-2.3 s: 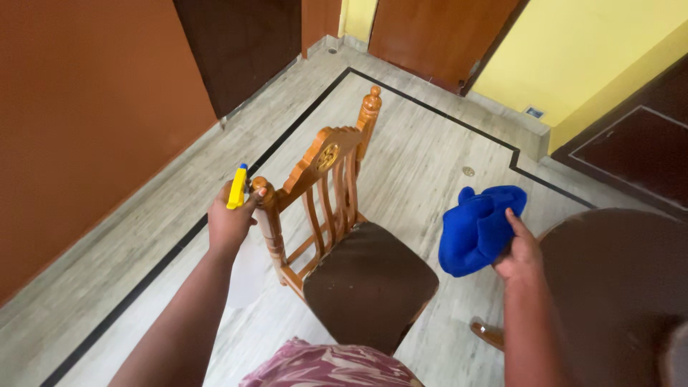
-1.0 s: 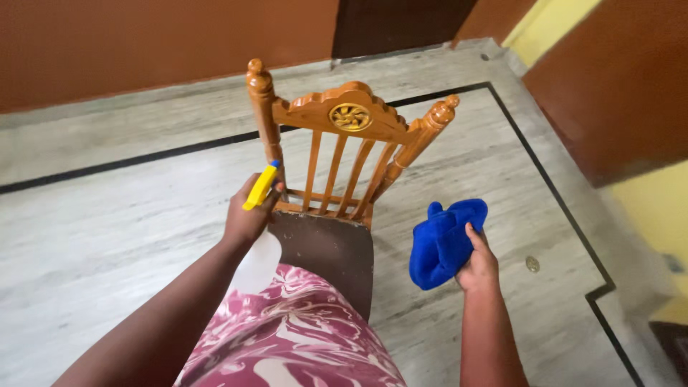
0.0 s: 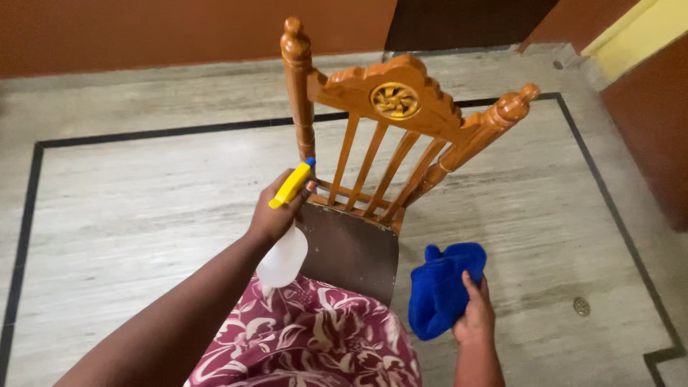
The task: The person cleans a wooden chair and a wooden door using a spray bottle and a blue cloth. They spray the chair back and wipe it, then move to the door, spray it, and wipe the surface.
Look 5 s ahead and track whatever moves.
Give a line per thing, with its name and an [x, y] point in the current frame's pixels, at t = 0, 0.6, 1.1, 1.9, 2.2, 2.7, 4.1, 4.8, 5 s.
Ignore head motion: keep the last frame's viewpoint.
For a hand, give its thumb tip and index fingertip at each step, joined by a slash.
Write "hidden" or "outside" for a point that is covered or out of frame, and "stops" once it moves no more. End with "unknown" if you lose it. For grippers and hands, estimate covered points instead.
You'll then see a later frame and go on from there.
white spray bottle with yellow and blue trigger head: [285, 231] [299, 230] [299, 218] [301, 239] [308, 249] [307, 265] [314, 263] stops
blue cloth: [443, 288] [421, 282] [402, 269] [385, 259] [377, 219] [384, 113] [352, 223] [396, 131] [398, 135]
left hand: [314, 185]/[311, 182] [331, 193]/[326, 190] [328, 187]/[318, 179] [319, 233]/[314, 211] [319, 252]/[323, 224] [318, 277]/[320, 255] [321, 270]/[320, 254] stops
right hand: [465, 276]/[468, 264] [439, 263]/[438, 256] [418, 246]/[419, 242] [395, 246]/[398, 237] [377, 219]/[381, 202] [382, 134]/[371, 116] [346, 227]/[337, 215] [394, 154]/[386, 137] [394, 153]/[384, 134]

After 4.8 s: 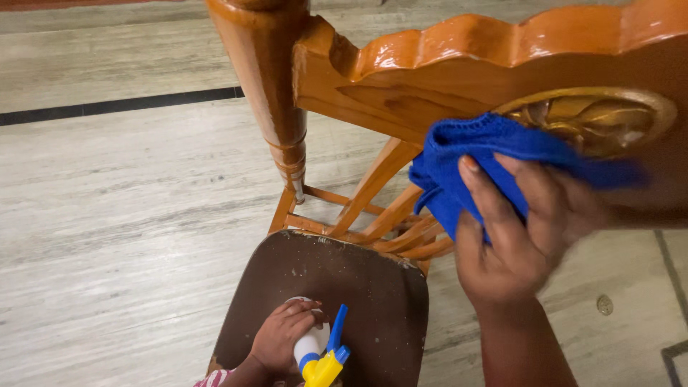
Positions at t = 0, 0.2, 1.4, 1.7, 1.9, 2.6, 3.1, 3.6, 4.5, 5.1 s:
blue cloth: [489, 167] [486, 170] [375, 271] [557, 234] [498, 222] [403, 262] [378, 285] [568, 252] [426, 270] [393, 288]
right hand: [477, 212]/[467, 180] [470, 203]/[455, 168] [386, 285]/[376, 260] [555, 271]/[588, 235] [496, 240]/[520, 206] [400, 275]/[408, 257] [383, 279]/[386, 258] [589, 256]/[626, 241] [425, 277]/[436, 259] [397, 284]/[401, 264]

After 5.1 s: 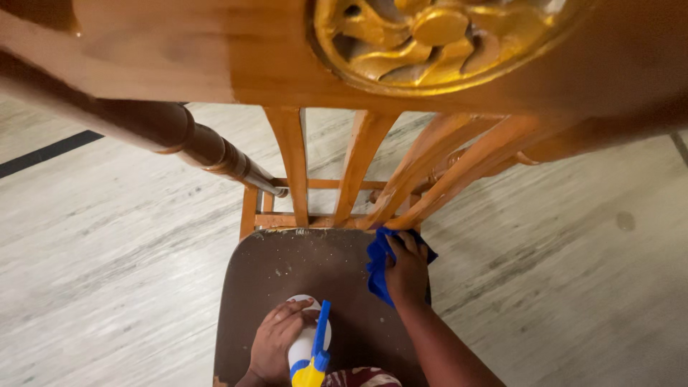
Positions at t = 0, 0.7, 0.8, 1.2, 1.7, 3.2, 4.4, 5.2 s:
white spray bottle with yellow and blue trigger head: [305, 343] [307, 343] [308, 343] [298, 361] [290, 371] [304, 364] hidden hidden
blue cloth: [387, 261] [359, 284] [352, 292] [381, 350] [351, 358] [380, 360] [496, 360] hidden
left hand: [315, 342]/[315, 322] [323, 351]/[314, 324] [326, 352]/[314, 325] [310, 365]/[305, 339] [302, 379]/[300, 349] [319, 370]/[328, 315] unknown
right hand: [390, 256]/[390, 234] [358, 288]/[351, 264] [344, 317]/[337, 287] [385, 366]/[369, 336] [317, 386]/[320, 361] [391, 351]/[383, 326] [547, 320]/[570, 260] unknown

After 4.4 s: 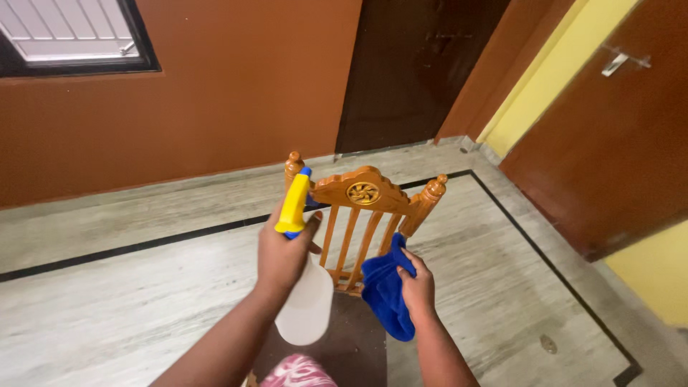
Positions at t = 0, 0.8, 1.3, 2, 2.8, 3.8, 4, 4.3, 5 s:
white spray bottle with yellow and blue trigger head: [301, 269] outside outside outside outside [99, 85] [122, 79] [137, 48] [235, 35]
blue cloth: [388, 288] [318, 218] [291, 217] [298, 194] [223, 154] [298, 87] [304, 78] [310, 64] [380, 64]
left hand: [318, 219]/[307, 197] outside outside outside outside [99, 55]/[91, 34] [127, 53]/[121, 33] [145, 26]/[145, 7] [246, 13]/[246, 3]
right hand: [399, 268]/[402, 250] [329, 191]/[345, 170] [301, 190]/[311, 174] [309, 170]/[317, 155] [232, 132]/[244, 122] [306, 71]/[314, 63] [312, 57]/[319, 52] [318, 42]/[331, 40] [392, 47]/[403, 40]

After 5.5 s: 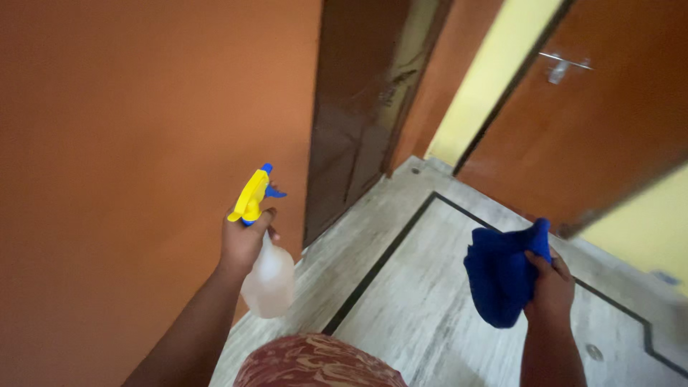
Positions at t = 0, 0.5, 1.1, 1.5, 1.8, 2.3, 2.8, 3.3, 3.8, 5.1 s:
white spray bottle with yellow and blue trigger head: [265, 256] [314, 183] [382, 176] [453, 177] [484, 180] [533, 159] [587, 180] outside outside outside
blue cloth: [503, 271] [522, 263] [567, 301] [643, 314] [675, 346] outside outside outside outside outside
left hand: [272, 213]/[269, 194] [329, 156]/[330, 149] [399, 156]/[398, 160] [473, 158]/[471, 154] [505, 163]/[513, 151] [559, 148]/[565, 141] [616, 174]/[628, 167] outside outside outside
right hand: [531, 256]/[535, 242] [553, 252]/[562, 245] [610, 296]/[618, 294] outside outside outside outside outside outside outside

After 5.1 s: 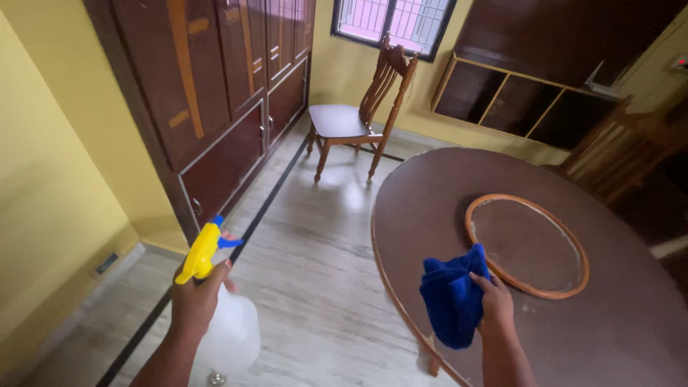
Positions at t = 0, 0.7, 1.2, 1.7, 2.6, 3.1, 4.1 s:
white spray bottle with yellow and blue trigger head: [222, 309] [245, 253] [199, 206] [163, 223] [39, 381] outside outside
blue cloth: [454, 296] [440, 252] [383, 211] [358, 155] [225, 166] [84, 232] outside
left hand: [228, 264]/[226, 253] [248, 217]/[244, 204] [201, 177]/[195, 155] [146, 185]/[131, 179] outside outside unknown
right hand: [473, 275]/[474, 266] [456, 231]/[457, 227] [396, 189]/[400, 187] [365, 134]/[365, 129] [219, 140]/[212, 136] [65, 203]/[51, 199] outside

